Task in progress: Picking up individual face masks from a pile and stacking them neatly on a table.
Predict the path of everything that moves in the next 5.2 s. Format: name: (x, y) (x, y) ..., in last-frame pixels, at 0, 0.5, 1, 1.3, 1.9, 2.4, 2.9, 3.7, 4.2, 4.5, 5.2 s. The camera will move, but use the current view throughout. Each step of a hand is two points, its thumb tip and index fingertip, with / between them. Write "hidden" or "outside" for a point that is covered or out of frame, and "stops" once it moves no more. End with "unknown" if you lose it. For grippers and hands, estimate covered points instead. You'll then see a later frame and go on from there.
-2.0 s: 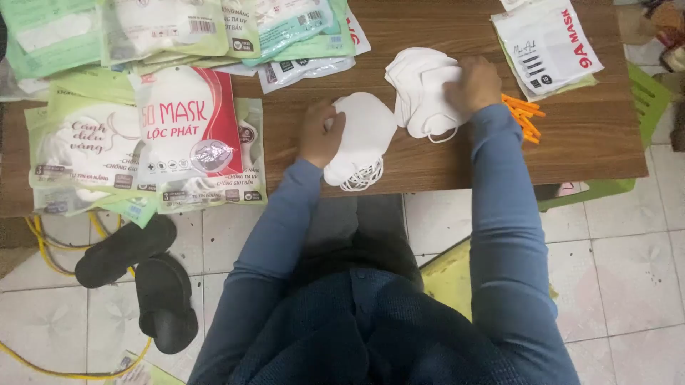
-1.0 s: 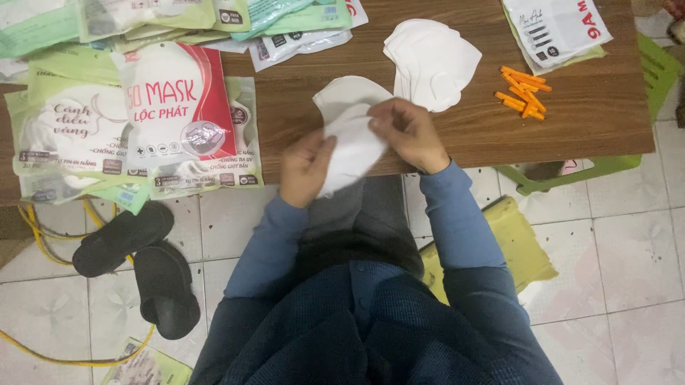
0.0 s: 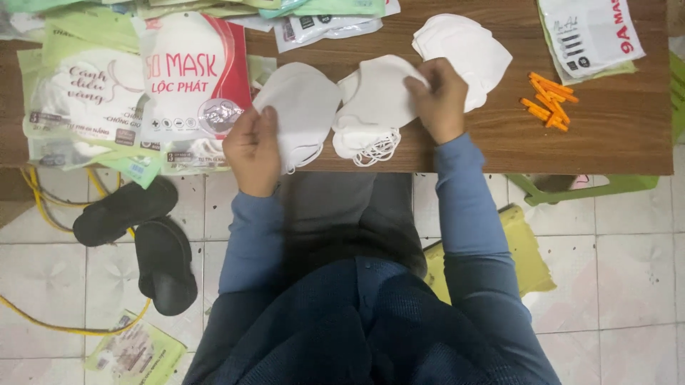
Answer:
stack of white face masks: (298, 112) (297, 112) (341, 133) (333, 131) (298, 115) (341, 135) (303, 120) (305, 122) (313, 125) (315, 127) (318, 129)
pile of white masks with ear loops: (366, 118) (366, 118) (366, 118) (366, 118) (366, 118) (366, 118) (366, 112) (397, 91) (402, 85) stops
white face mask: (383, 92) (389, 93) (349, 136) hidden hidden hidden hidden hidden hidden hidden hidden
white face mask: hidden hidden hidden hidden (388, 91) (345, 140) hidden hidden hidden hidden hidden
left hand: (270, 114)/(268, 107) (275, 116)/(273, 111) (307, 124)/(311, 122) (300, 125)/(303, 122) (277, 119)/(274, 111) (308, 125)/(309, 120) (278, 122)/(273, 113) (281, 121)/(277, 111) (290, 123)/(286, 118) (291, 124)/(288, 117) (296, 125)/(292, 116)
right hand: (409, 80)/(420, 72) (426, 79)/(423, 67) (389, 111)/(383, 105) (391, 97)/(386, 90) (415, 71)/(418, 61) (366, 112)/(366, 105) (379, 103)/(393, 64) (431, 78)/(438, 58) (440, 70)/(451, 59) (445, 72)/(449, 61) (453, 74)/(455, 66)

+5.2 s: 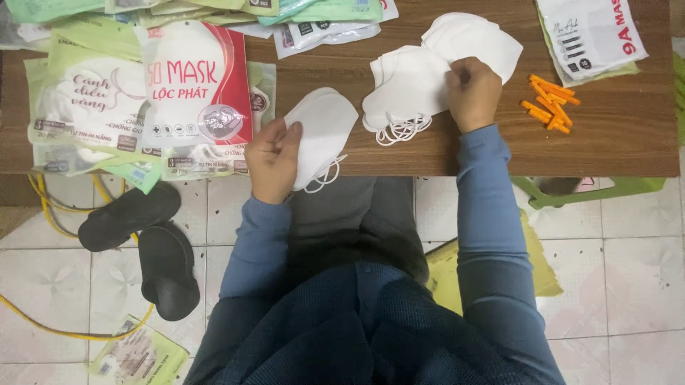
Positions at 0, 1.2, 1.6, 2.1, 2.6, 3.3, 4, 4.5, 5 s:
stack of white face masks: (319, 133) (347, 148) (335, 140) (331, 138) (323, 131) (332, 139) (329, 138) (358, 157) (352, 172)
white face mask: hidden hidden hidden (410, 80) (424, 76) (336, 139) hidden hidden hidden
white face mask: hidden hidden hidden hidden hidden (403, 85) (421, 87) (361, 161) hidden
left hand: (297, 129)/(294, 120) (320, 135)/(320, 133) (314, 132)/(307, 124) (305, 135)/(314, 124) (307, 133)/(309, 120) (310, 133)/(309, 127) (307, 133)/(306, 128) (340, 136)/(336, 138) (325, 161)/(312, 121)
right hand: (453, 77)/(455, 69) (368, 128)/(375, 123) (420, 86)/(430, 73) (440, 83)/(448, 67) (460, 78)/(470, 67) (423, 85)/(435, 67) (468, 82)/(475, 73) (389, 141)/(392, 132) (455, 91)/(464, 82)

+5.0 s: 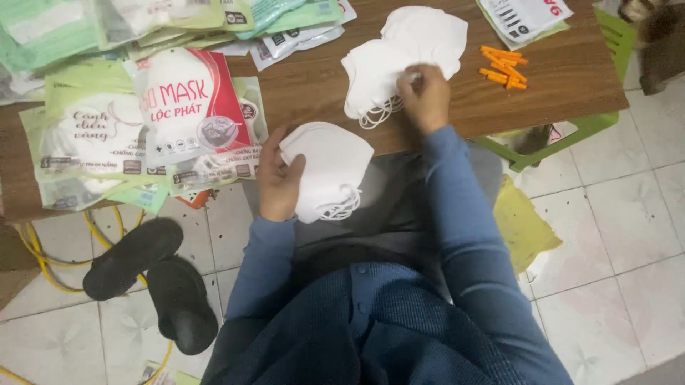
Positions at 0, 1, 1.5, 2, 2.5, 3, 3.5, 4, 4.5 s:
stack of white face masks: (326, 168) (362, 128) (338, 122) (342, 117) (336, 121) (336, 120) (330, 124) (339, 121) (337, 122)
white face mask: hidden (391, 89) (390, 70) (344, 117) hidden hidden hidden hidden hidden
white face mask: hidden hidden hidden hidden (375, 71) (399, 63) (376, 69) (341, 121) hidden
left hand: (300, 163)/(281, 130) (339, 115)/(341, 104) (319, 101)/(326, 99) (309, 105)/(311, 100) (310, 108)/(311, 105) stops
right hand: (402, 83)/(408, 74) (405, 90)/(409, 80) (427, 60)/(426, 50) (389, 66)/(395, 48) (397, 66)/(399, 61) (423, 41)/(421, 36) (404, 40)/(403, 35) (388, 56)/(388, 50) (422, 25)/(425, 16)

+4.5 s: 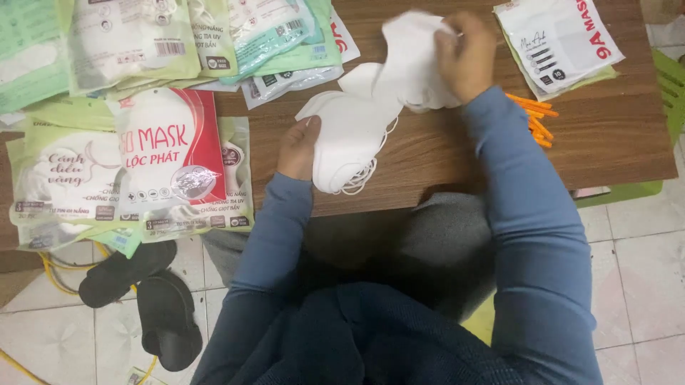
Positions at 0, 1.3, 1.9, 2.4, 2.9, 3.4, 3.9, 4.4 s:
pile of white masks with ear loops: (366, 83) (387, 74) (377, 95) (380, 81) hidden hidden hidden hidden
loose pile of white face masks: (449, 49) (449, 49) (449, 49) (449, 49) (449, 49) (432, 65) (411, 78) (424, 70)
white face mask: (415, 60) (343, 133) hidden hidden hidden hidden hidden hidden
right hand: (443, 36)/(446, 25) (407, 81)/(415, 66) (405, 77)/(395, 76) (406, 64)/(395, 59) (376, 96)/(373, 95) (437, 81)/(451, 53) (422, 88)/(442, 60) (437, 52)/(445, 37)

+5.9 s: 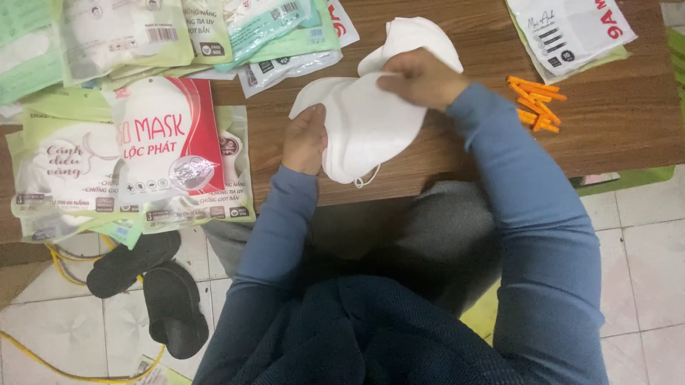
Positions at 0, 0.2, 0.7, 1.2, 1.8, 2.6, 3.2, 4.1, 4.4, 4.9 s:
loose pile of white face masks: (412, 45) (412, 45) (412, 45) (412, 45) (412, 45) (408, 56) (413, 56) (464, 65) (431, 50) (420, 55)
white face mask: hidden hidden (415, 54) (420, 55) (388, 98) (367, 124) hidden hidden hidden hidden
left hand: (319, 110)/(325, 106) (329, 116)/(323, 106) (337, 126)/(336, 104) (344, 124)/(347, 108) (333, 110)/(344, 105) (335, 115)/(332, 111) stops
right hand: (384, 85)/(379, 81) (364, 94)/(364, 92) (419, 71)/(446, 40) (449, 54)/(456, 42) (409, 71)/(404, 63) (426, 70)/(448, 51) (437, 73)/(448, 47) (488, 17)/outside (468, 4)/(472, 1) (424, 74)/(423, 63)

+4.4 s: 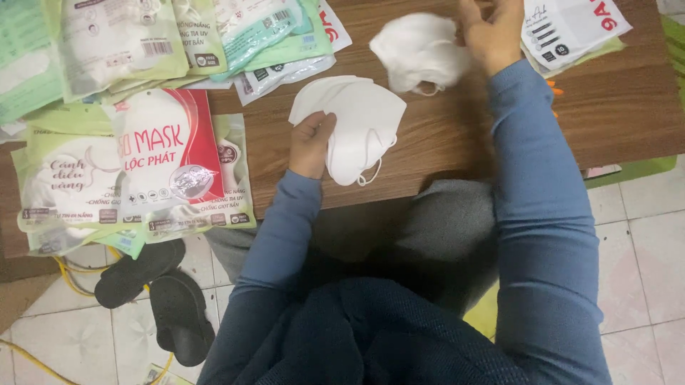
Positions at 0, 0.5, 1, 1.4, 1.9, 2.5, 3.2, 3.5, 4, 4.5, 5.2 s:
stack of white face masks: (353, 124) (355, 123) (353, 126) (353, 130) (356, 149) stops
loose pile of white face masks: (420, 51) (410, 57) (410, 68) stops
white face mask: hidden hidden (416, 47) (420, 55) (422, 24) (331, 90) (309, 112) (316, 120) (312, 117) (310, 113) (281, 110)
white face mask: hidden hidden hidden hidden hidden hidden (411, 54) (409, 53) (386, 46) (318, 111) (283, 110)
left hand: (331, 119)/(328, 115) (331, 119)/(328, 115) (331, 119)/(330, 115) (331, 119)/(329, 114) (330, 115)/(331, 113) (290, 104)/(294, 99) (273, 113)/(282, 96) (285, 116)/(289, 97) (282, 116)/(288, 100) (284, 109)/(285, 99) (256, 114)/(256, 89)
right hand: (463, 1)/outside (422, 73)/(420, 62) (414, 73)/(419, 56) (437, 65)/(431, 55) (444, 35)/(439, 0) (359, 116)/(351, 101) (401, 82)/(416, 52) (413, 79)/(411, 59) (424, 37)/(424, 24) (348, 101)/(345, 96) (422, 68)/(421, 38)

